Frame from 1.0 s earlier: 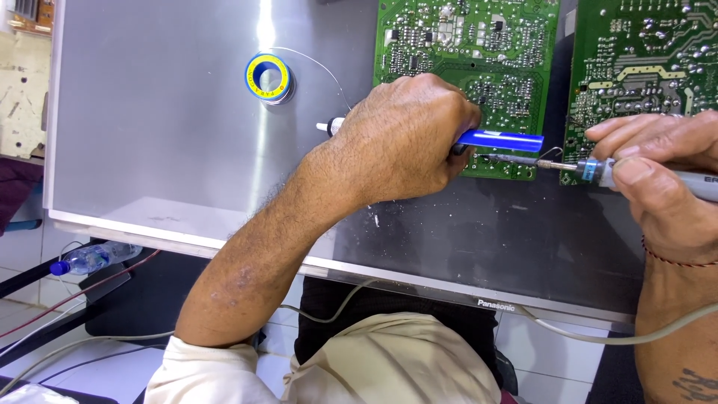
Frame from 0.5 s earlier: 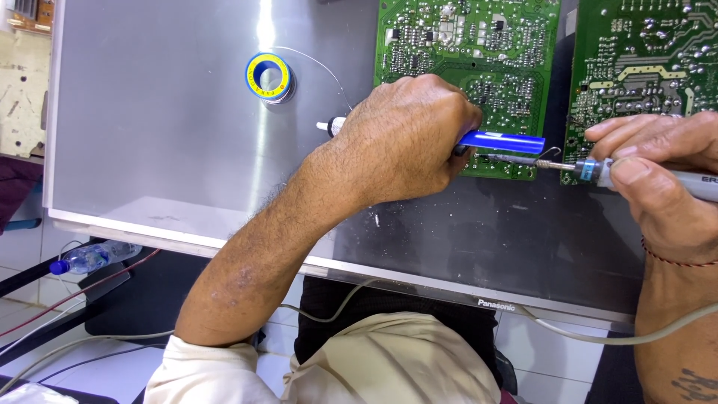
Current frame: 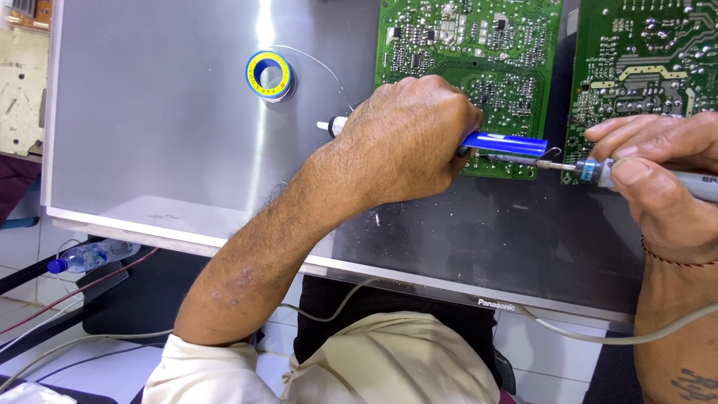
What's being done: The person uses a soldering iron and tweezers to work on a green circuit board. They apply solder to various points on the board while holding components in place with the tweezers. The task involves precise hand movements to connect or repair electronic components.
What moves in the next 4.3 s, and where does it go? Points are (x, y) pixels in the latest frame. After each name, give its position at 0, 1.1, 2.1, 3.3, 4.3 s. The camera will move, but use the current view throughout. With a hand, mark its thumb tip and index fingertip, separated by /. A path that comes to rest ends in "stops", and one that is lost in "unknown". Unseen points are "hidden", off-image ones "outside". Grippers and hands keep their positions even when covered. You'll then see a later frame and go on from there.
blue desoldering pump: (438, 137) (439, 137) (435, 128) (432, 119) (423, 86)
left hand: (458, 153)/(451, 144) (458, 154)/(453, 144) (452, 143)/(444, 139) (446, 138)/(441, 138) (480, 94)/(444, 92)

